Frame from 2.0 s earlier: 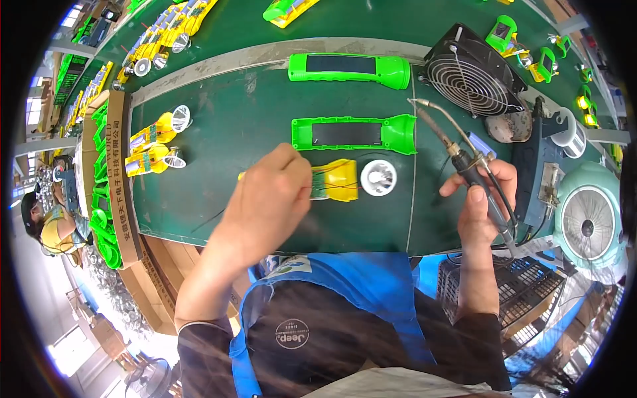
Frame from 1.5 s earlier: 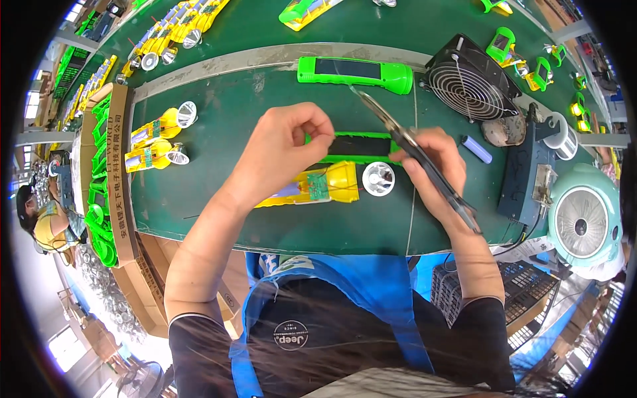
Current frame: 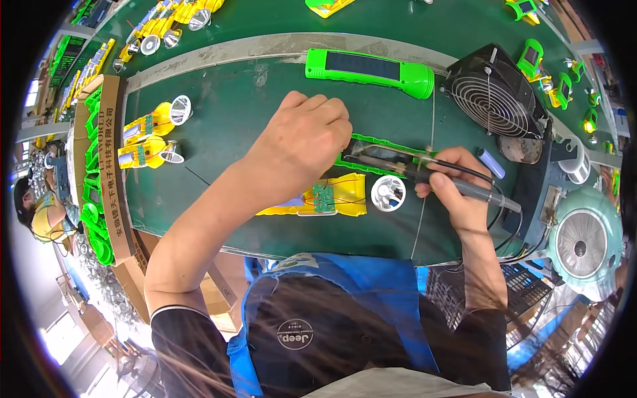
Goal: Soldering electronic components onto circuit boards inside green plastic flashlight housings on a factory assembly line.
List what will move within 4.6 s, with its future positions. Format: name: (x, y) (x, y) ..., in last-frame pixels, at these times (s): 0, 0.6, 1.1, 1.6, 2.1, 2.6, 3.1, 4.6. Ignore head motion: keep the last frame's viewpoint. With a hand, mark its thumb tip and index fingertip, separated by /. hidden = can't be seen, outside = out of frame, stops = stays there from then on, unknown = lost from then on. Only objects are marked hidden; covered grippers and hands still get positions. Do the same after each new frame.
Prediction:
soldering iron with solder feeder: (438, 181) (435, 178) (459, 183) (464, 190) (434, 151) (470, 184) (459, 186) (460, 202)
green flashlight housing: (380, 159) (381, 159) (381, 159) (384, 161) (372, 165) (366, 173) (364, 173) (362, 168)
left hand: (333, 143)/(333, 143) (334, 145)/(335, 143) (335, 143)/(335, 143) (332, 147)/(339, 142) (373, 196)/(382, 189) (361, 186)/(364, 182) (355, 186)/(358, 185) (299, 216)/(297, 209)
right hand: (431, 173)/(432, 163) (423, 173)/(428, 164) (464, 186)/(461, 172) (472, 193)/(470, 177) (445, 152)/(435, 136) (478, 179)/(468, 171) (450, 186)/(449, 179) (470, 216)/(469, 194)

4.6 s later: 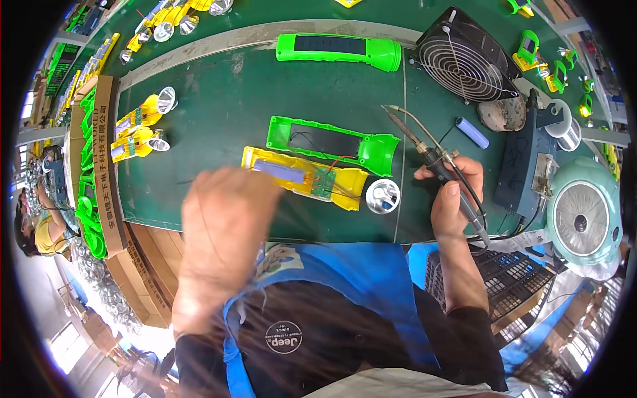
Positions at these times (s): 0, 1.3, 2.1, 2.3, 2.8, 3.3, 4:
soldering iron with solder feeder: (440, 169) (413, 185) (430, 125) (402, 91) (363, 99) (398, 141) (369, 125)
green flashlight housing: (333, 143) (333, 143) (338, 143) (330, 147) (240, 175) outside outside
yellow flashlight body with circuit board: (307, 178) (318, 182) (306, 176) (306, 176) (262, 187) outside outside
green flashlight housing: (338, 49) (338, 49) (338, 49) (338, 49) (310, 83) (340, 107) (340, 100)
left hand: (269, 190)/(267, 184) (297, 185)/(301, 182) (308, 143)/(316, 115) (298, 135)/(298, 119) (234, 207)/(209, 182) outside outside
right hand: (451, 182)/(450, 162) (404, 181)/(403, 171) (419, 130)/(430, 113) (372, 105)/(389, 76) (359, 99)/(348, 82) (381, 143)/(387, 137) (359, 136)/(364, 118)

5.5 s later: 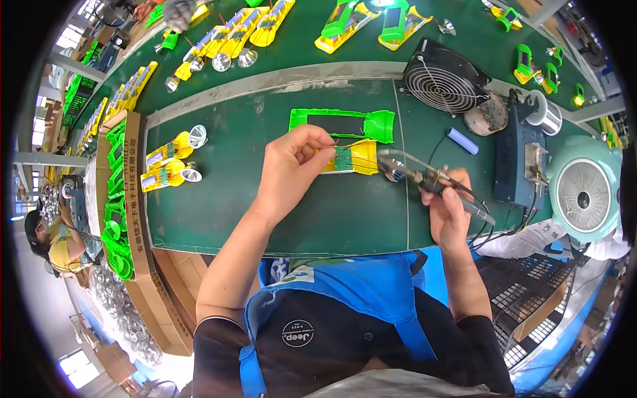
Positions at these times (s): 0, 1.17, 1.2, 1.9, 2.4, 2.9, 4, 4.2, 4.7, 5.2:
soldering iron with solder feeder: (438, 189) (416, 189) (416, 189) (416, 138) (414, 153) (411, 161) (407, 167) (416, 167) (431, 172) (445, 161)
green flashlight housing: (341, 124) (341, 124) (341, 124) (337, 127) (358, 149) (361, 153) (352, 156) (354, 157) (361, 157) (364, 155)
yellow flashlight body with circuit board: (340, 158) (333, 165) (333, 164) (333, 165) (316, 187) stops
left hand: (329, 154)/(332, 142) (326, 172)/(325, 166) (326, 172)/(325, 167) (323, 172)/(323, 166) (319, 173)/(330, 160) (340, 145)/(339, 143) (318, 154)/(321, 152) (317, 155)/(320, 152) (315, 152)/(316, 150) (329, 174)/(336, 166)
right hand: (447, 188)/(444, 182) (413, 189)/(418, 182) (416, 186)/(421, 181) (404, 153)/(415, 127) (395, 163)/(404, 137) (394, 169)/(403, 146) (395, 162)/(398, 157) (412, 163)/(414, 155) (434, 170)/(434, 161) (446, 165)/(447, 152)

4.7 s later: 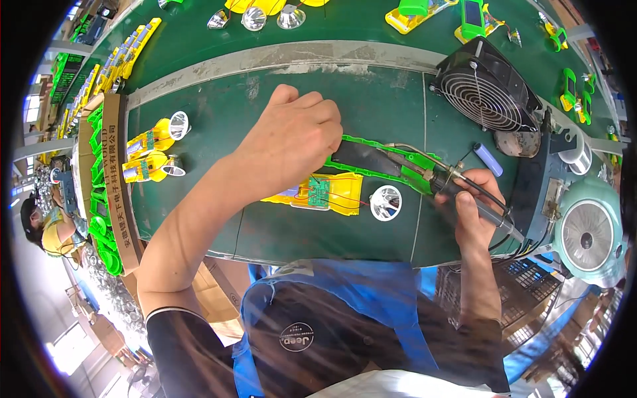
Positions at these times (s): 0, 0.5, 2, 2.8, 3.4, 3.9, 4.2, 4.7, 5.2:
soldering iron with solder feeder: (454, 191) (472, 184) (449, 192) (445, 195) (456, 187) (442, 198) (429, 202) (424, 208) (441, 210)
green flashlight housing: (376, 161) (382, 165) (350, 167) (351, 169) (348, 160) stops
yellow flashlight body with circuit board: (313, 192) (313, 192) (313, 192) (313, 192) (313, 192) (333, 205) stops
left hand: (322, 148)/(323, 147) (338, 183)/(347, 176) (352, 178)/(351, 177) (351, 177)/(353, 174) (272, 224)/(271, 212) (313, 212)/(314, 212) (315, 208)/(322, 210) stops
right hand: (458, 192)/(458, 178) (474, 192)/(476, 172) (447, 183)/(447, 177) (452, 218)/(454, 188) (473, 201)/(468, 178) (448, 192)/(442, 182) (431, 194)/(424, 185) (420, 202)/(418, 191) (453, 209)/(445, 192)

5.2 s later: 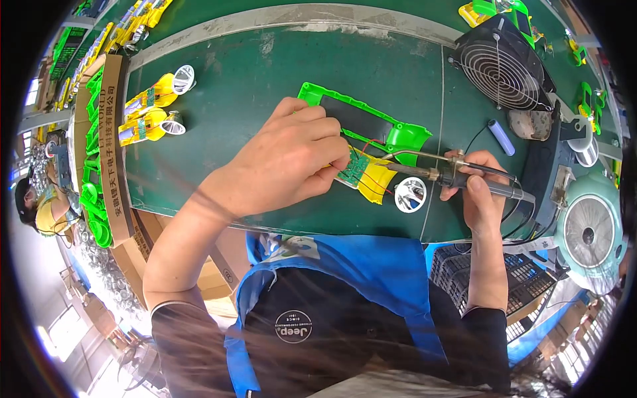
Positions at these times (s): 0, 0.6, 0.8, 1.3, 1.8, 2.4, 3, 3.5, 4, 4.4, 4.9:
soldering iron with solder feeder: (456, 180) (483, 172) (482, 171) (478, 176) (475, 179) (479, 172) (490, 146) (498, 142) (488, 126) (469, 125) (465, 129)
green flashlight housing: (363, 120) (357, 134) (333, 132) outside outside stops
yellow flashlight body with circuit board: (346, 167) (340, 158) (331, 159) outside (472, 1) stops
pair of yellow flashlight bodies: hidden outside outside outside outside outside (122, 214) (176, 203) (155, 211) stops
bunch of green flashlight housings: hidden hidden hidden hidden hidden hidden hidden (100, 182) (100, 182) (101, 172) (54, 176)
left hand: (326, 166)/(330, 166) (317, 139)/(323, 108) (295, 170)/(295, 139) outside outside outside (139, 217)/(117, 196) (151, 202)/(152, 215) (100, 248)/(81, 232) (99, 198)/(94, 160) (62, 193)/(47, 184)
right hand: (470, 178)/(460, 162) (496, 178)/(488, 165) (500, 177)/(490, 165) (489, 181)/(482, 168) (487, 181)/(477, 166) (496, 178)/(480, 164) (507, 164)/(492, 144) (502, 159)/(491, 143) (473, 152)/(474, 124) (484, 134)/(475, 117) (484, 141)/(476, 120)

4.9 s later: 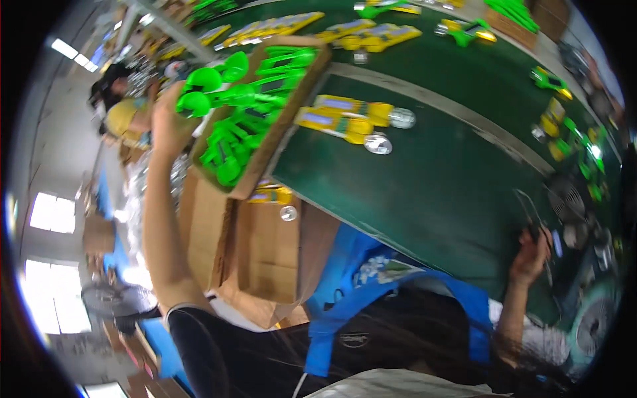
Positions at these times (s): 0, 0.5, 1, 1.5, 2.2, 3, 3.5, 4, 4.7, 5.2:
soldering iron with solder feeder: (535, 231) (547, 264) (564, 264) (549, 244) (550, 212) (521, 270) (519, 271) (531, 266) (550, 229) (535, 238)
bunch of green flashlight housings: (214, 88) (496, 161) (504, 162) stops
green flashlight housing: hidden hidden (473, 242) (469, 233) (485, 206) (485, 206) (485, 206) (485, 206) (486, 208) (487, 223)
yellow flashlight body with circuit board: (552, 116) (552, 116) (552, 116) (543, 112) (474, 219) (495, 226) (493, 226) (494, 226) (468, 223) (468, 223)
left hand: (207, 109)/(200, 86) (470, 177)/(501, 135) (519, 213)/(541, 181) (549, 128)/(551, 117) (470, 254)/(462, 200) (487, 229)/(494, 227) (486, 227)/(491, 225) (487, 226)/(491, 224) (509, 232)/(514, 225) (482, 199)/(484, 198)
right hand: (544, 240)/(542, 226) (556, 272)/(553, 263) (567, 280)/(565, 265) (546, 258)/(551, 241) (551, 217)/(552, 205) (524, 269)/(525, 266) (519, 269)/(523, 267) (533, 271)/(535, 266) (543, 239)/(554, 227) (528, 244)/(536, 233)

